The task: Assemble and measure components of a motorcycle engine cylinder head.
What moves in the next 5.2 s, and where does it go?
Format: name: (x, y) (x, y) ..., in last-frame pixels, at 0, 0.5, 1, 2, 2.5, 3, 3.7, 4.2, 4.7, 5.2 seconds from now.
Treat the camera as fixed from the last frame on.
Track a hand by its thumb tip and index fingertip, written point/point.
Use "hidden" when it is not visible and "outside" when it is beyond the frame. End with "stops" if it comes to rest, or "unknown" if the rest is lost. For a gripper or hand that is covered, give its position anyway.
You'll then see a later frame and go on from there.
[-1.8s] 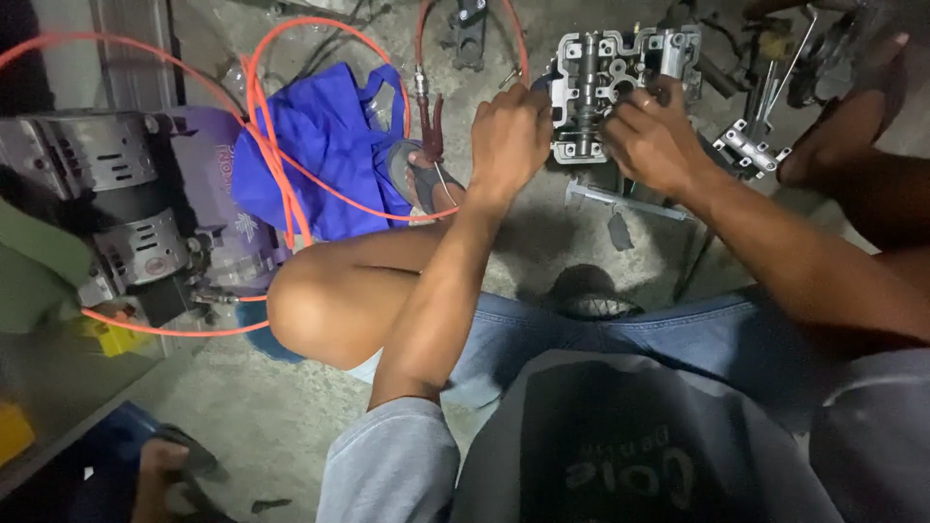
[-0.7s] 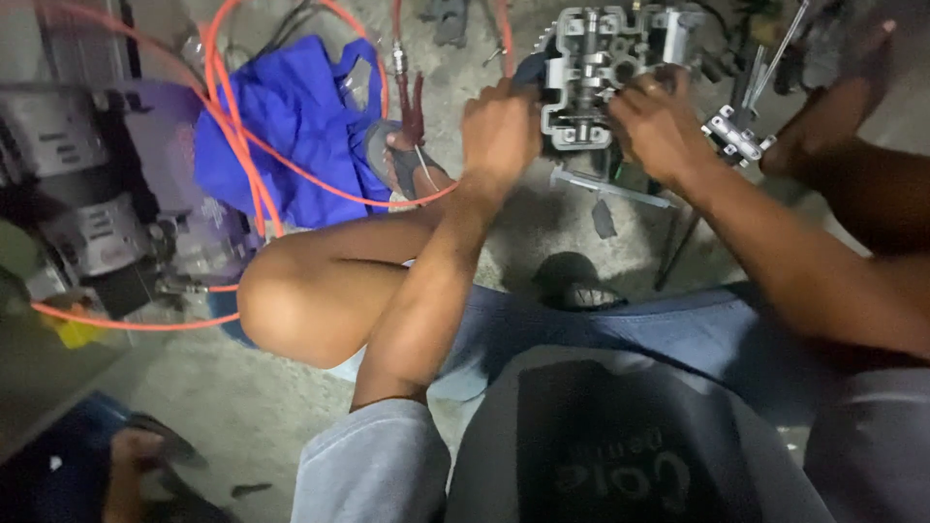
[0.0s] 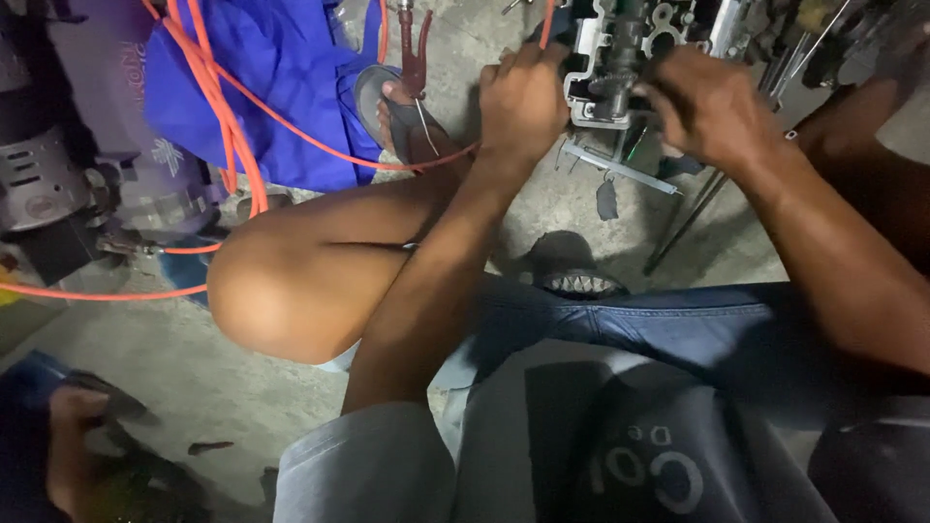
steel camshaft with sprocket: (623, 55) (719, 24) (731, 17) (695, 26) (688, 22) (682, 23) (627, 45) (613, 52) stops
left hand: (550, 81)/(564, 53) (550, 76)/(572, 49) (586, 93)/(648, 8) (598, 80)/outside (580, 101)/(589, 36) (592, 102)/(580, 45) (572, 56)/(577, 44) (570, 123)/(573, 102) (569, 113)/(568, 112) (573, 109)/(580, 97)
right hand: (645, 90)/(651, 92) (726, 19)/(718, 3) (724, 38)/(718, 5) (686, 39)/(668, 26) (686, 33)/(668, 18) (683, 34)/(665, 26) (659, 66)/(655, 58) (618, 112)/(615, 113) (625, 104)/(614, 100) (622, 110)/(619, 108)

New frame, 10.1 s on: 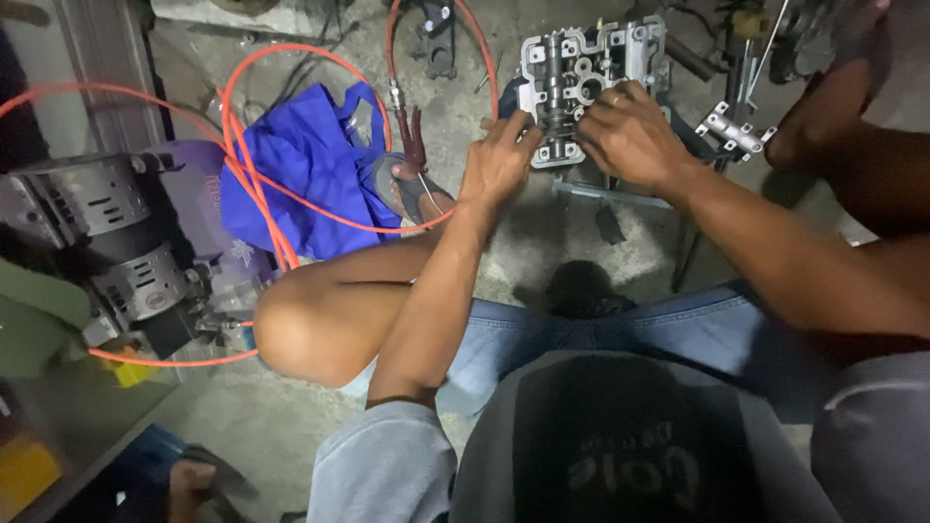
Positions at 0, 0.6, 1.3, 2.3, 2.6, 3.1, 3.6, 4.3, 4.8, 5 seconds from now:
left hand: (524, 145)/(533, 137) (527, 145)/(536, 132) (534, 144)/(538, 137) (532, 144)/(538, 137) (539, 137)/(542, 142) (545, 135)/(544, 133) (539, 132)/(543, 134) (542, 129)/(540, 134) (549, 131)/(545, 136) (549, 135)/(546, 123)

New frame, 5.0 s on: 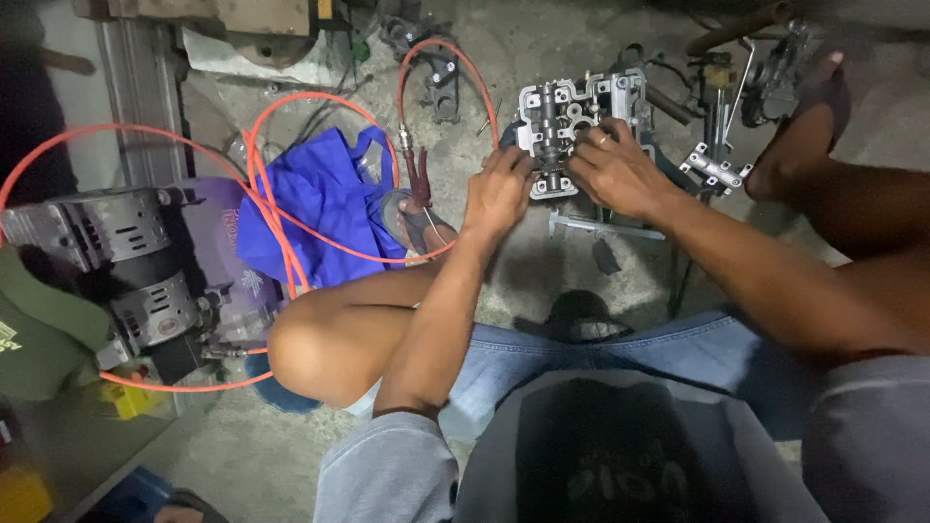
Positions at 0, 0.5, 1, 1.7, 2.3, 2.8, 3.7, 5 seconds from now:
steel camshaft with sprocket: (549, 137) (548, 139) (546, 141) (544, 141) (544, 140) (545, 139) (545, 136) (510, 173)
left hand: (533, 178)/(530, 168) (539, 177)/(536, 176) (540, 179)/(538, 174) (528, 175)/(526, 176) (534, 176)/(529, 169) (533, 174)/(528, 171) (531, 170)/(530, 171) (498, 143)/(494, 135)
right hand: (570, 171)/(582, 171) (573, 172)/(580, 172) (572, 171)/(576, 171) (568, 176)/(572, 172) (568, 175)/(566, 169) (565, 168)/(568, 169) (572, 167)/(574, 166) (758, 107)/(759, 100)

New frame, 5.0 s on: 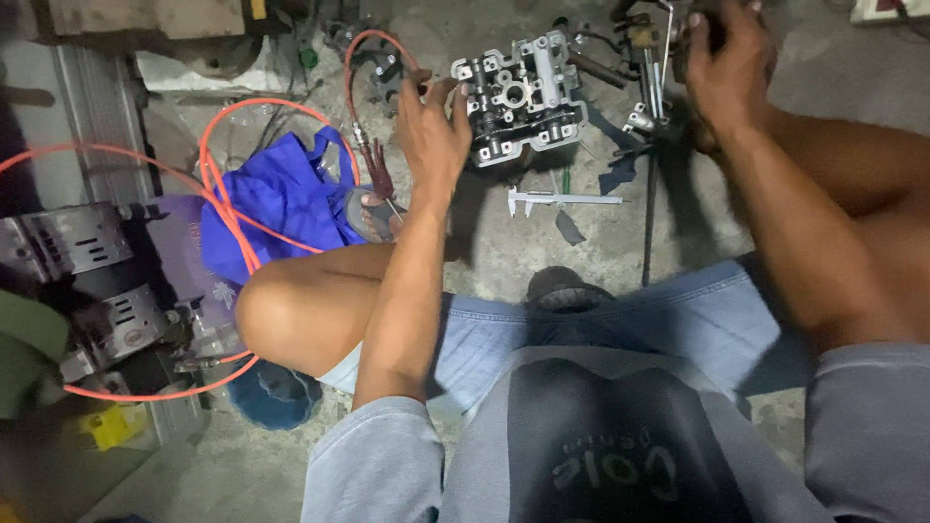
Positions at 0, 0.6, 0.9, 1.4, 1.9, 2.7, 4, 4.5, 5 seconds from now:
silver camshaft holder cap: (644, 122) (628, 133) (623, 141) (641, 40) (509, 82) (512, 59) (495, 81) (506, 36) (482, 11)
left hand: (458, 88)/(454, 83) (450, 82)/(453, 79) (439, 79)/(444, 74) (447, 70)/(451, 59) (483, 86)/(480, 61) (444, 78)/(454, 47) (444, 50)/(466, 76) (439, 59)/(462, 65) (467, 62)/(447, 12)
right hand: (700, 19)/(700, 14) (645, 137)/(650, 119) (644, 141)/(643, 137) (652, 63)/(672, 46) (532, 110)/(513, 64) (553, 21)/outside (529, 46)/(521, 31) outside (523, 79)/(510, 53)

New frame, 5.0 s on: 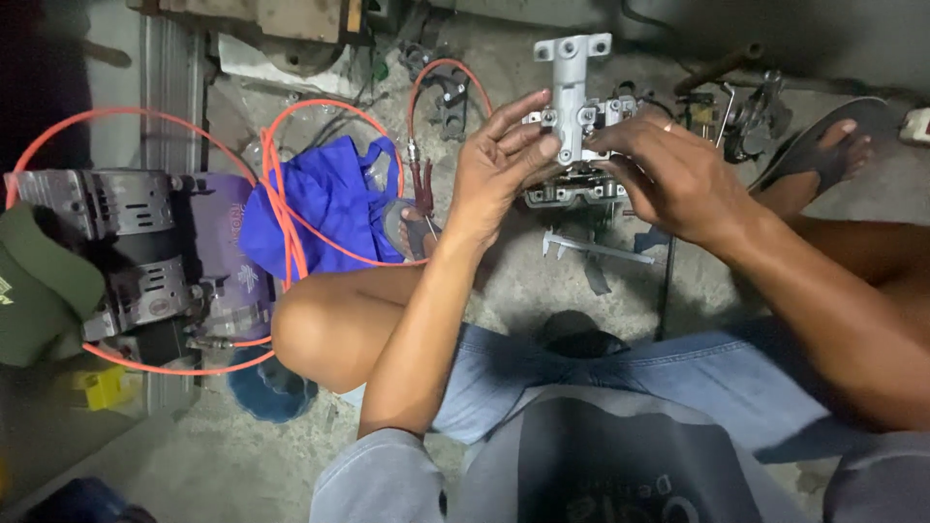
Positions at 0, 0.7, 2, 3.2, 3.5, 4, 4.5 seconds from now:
silver camshaft holder cap: (570, 96) (548, 109) (549, 151) (553, 152) (556, 155) stops
left hand: (556, 147)/(544, 98) (536, 142)/(531, 118) (536, 185)/(535, 168) (540, 185)/(542, 180) (540, 190)/(543, 183) (546, 191)/(548, 181) (510, 179)/(515, 164)
right hand: (601, 169)/(597, 147) (623, 136)/(622, 103) (573, 188)/(572, 184) (576, 191)/(574, 190) (575, 196)/(573, 186) (564, 183)/(573, 131) (567, 205)/(556, 125)

